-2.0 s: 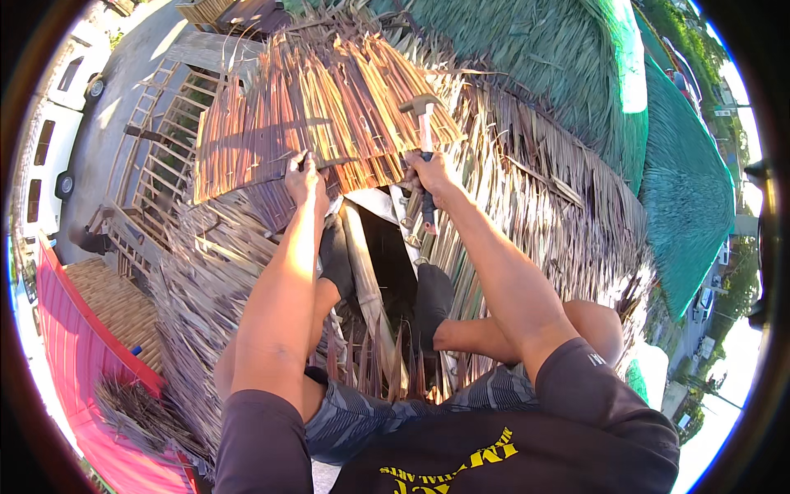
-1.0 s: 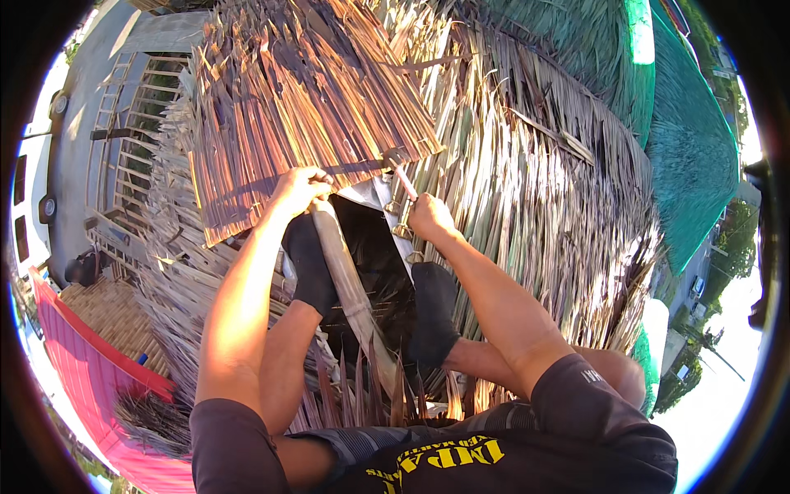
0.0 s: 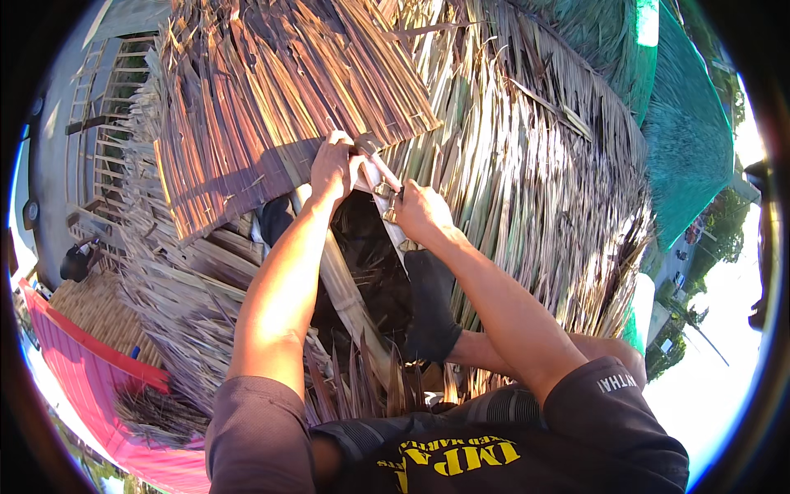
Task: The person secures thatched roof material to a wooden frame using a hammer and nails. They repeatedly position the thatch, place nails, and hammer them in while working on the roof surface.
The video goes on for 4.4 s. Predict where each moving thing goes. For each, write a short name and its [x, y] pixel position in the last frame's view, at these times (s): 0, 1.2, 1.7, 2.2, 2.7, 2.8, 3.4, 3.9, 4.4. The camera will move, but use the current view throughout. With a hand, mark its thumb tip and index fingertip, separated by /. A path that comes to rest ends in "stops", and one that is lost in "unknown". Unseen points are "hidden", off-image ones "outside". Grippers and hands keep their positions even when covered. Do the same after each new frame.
claw hammer with black grip: [389, 175] [403, 165] [380, 208] [331, 226] [297, 222] [293, 226] [272, 224] [276, 228] [303, 196]
left hand: [360, 155]/[354, 149] [370, 189]/[369, 176] [286, 231]/[279, 225] [233, 216]/[227, 212] [250, 220]/[246, 216] [252, 219]/[247, 215] [250, 220]/[240, 213] [246, 223]/[235, 214] [303, 227]/[293, 207]
right hand: [392, 191]/[406, 188] [389, 182]/[396, 193] [370, 234]/[376, 239] [333, 248]/[346, 241] [307, 240]/[319, 232] [300, 243]/[314, 234] [281, 237]/[297, 227] [281, 238]/[298, 227] [303, 210]/[318, 221]

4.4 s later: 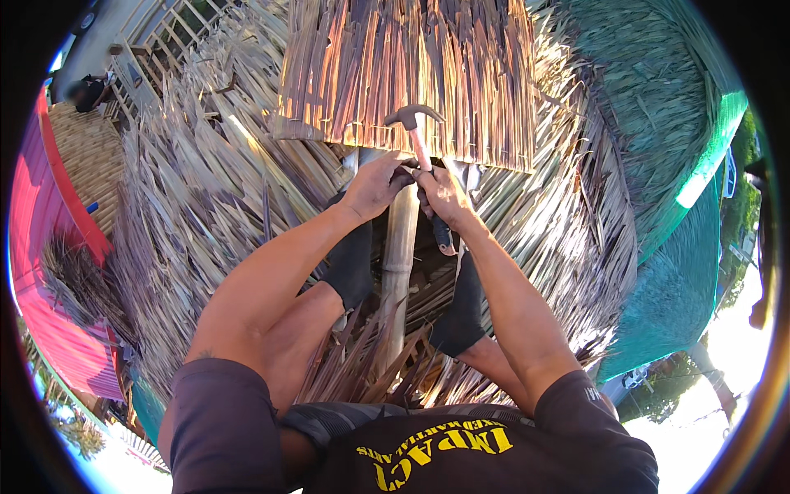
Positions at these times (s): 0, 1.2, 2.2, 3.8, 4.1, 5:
claw hammer with black grip: [422, 158] [399, 164] [415, 164] [418, 168] [417, 165] [395, 141]
left hand: [408, 182]/[413, 161] [332, 135]/[333, 132] [330, 132]/[325, 131] [367, 135]/[376, 117] [368, 136]/[377, 117] [332, 155]/[325, 124]
right hand: [416, 169]/[419, 186] [400, 187]/[405, 162] [418, 192]/[424, 164] [422, 196]/[430, 191] [421, 193]/[431, 184] [389, 170]/[405, 166]

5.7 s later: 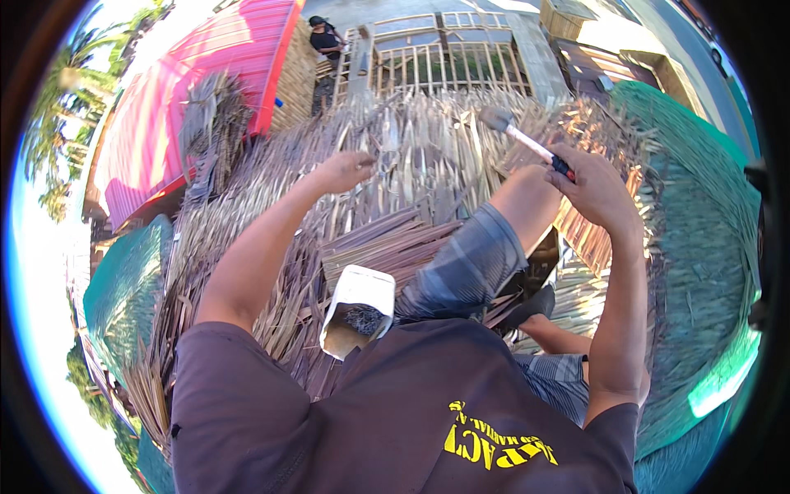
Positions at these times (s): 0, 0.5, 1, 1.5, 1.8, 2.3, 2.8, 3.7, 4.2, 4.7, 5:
claw hammer with black grip: [538, 149] [407, 205] [505, 140] [472, 132] [456, 152] [460, 167] [437, 178] [449, 187] [502, 226] [521, 212] [586, 202]
golden-brown palm thatch panel: [389, 247] [394, 253] [383, 232] outside [358, 65] [388, 189] [379, 206] [452, 194] [516, 213] [531, 203] [540, 197]
left hand: [369, 175]/[370, 162] [344, 291]/[344, 294] [313, 236]/[308, 222] outside [278, 101]/[262, 98] [322, 232]/[332, 235] [366, 316]/[368, 314] [392, 210]/[396, 219] [474, 221]/[473, 230] [490, 210]/[492, 216] [505, 238]/[508, 229]
right hand: [549, 178]/[551, 158] [443, 206]/[430, 196] [527, 154]/[524, 143] [432, 148]/[451, 115] [421, 157]/[441, 136] [433, 172]/[435, 173] [418, 190]/[422, 192] [426, 216]/[437, 200] [477, 236]/[485, 222] [505, 221]/[515, 220] [563, 196]/[563, 201]

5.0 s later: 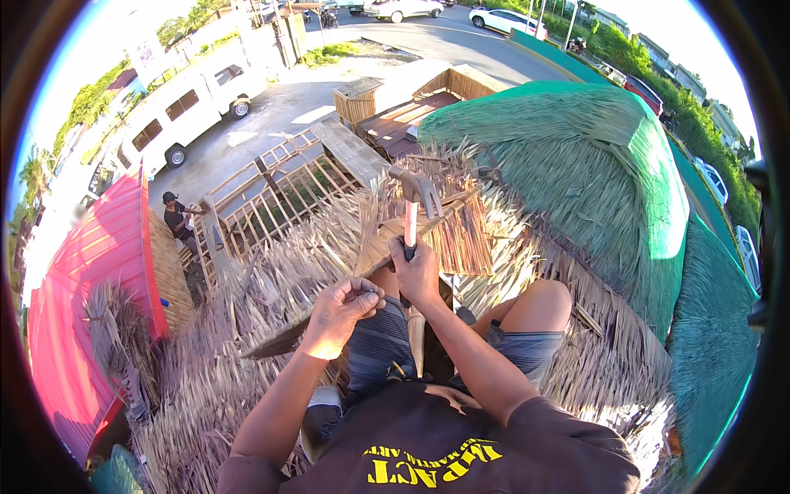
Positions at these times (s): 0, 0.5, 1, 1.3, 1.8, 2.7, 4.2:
claw hammer with black grip: [410, 232] [483, 175] [476, 284] [478, 285] [485, 277] [464, 296] [464, 284]
golden-brown palm thatch panel: [383, 253] [441, 152] [423, 232] [427, 240] [433, 219] [429, 247] [431, 246]
left hand: [370, 290]/[370, 285] [393, 171]/[389, 171] [408, 267]/[408, 267] [414, 282]/[414, 280] [425, 228]/[423, 228] [420, 280]/[418, 280] [456, 283]/[455, 284]
right hand: [392, 241]/[397, 244] [460, 177]/[457, 180] [467, 286]/[467, 294] [472, 289]/[475, 296] [478, 280]/[481, 286] [456, 300]/[462, 305] [456, 290]/[462, 293]

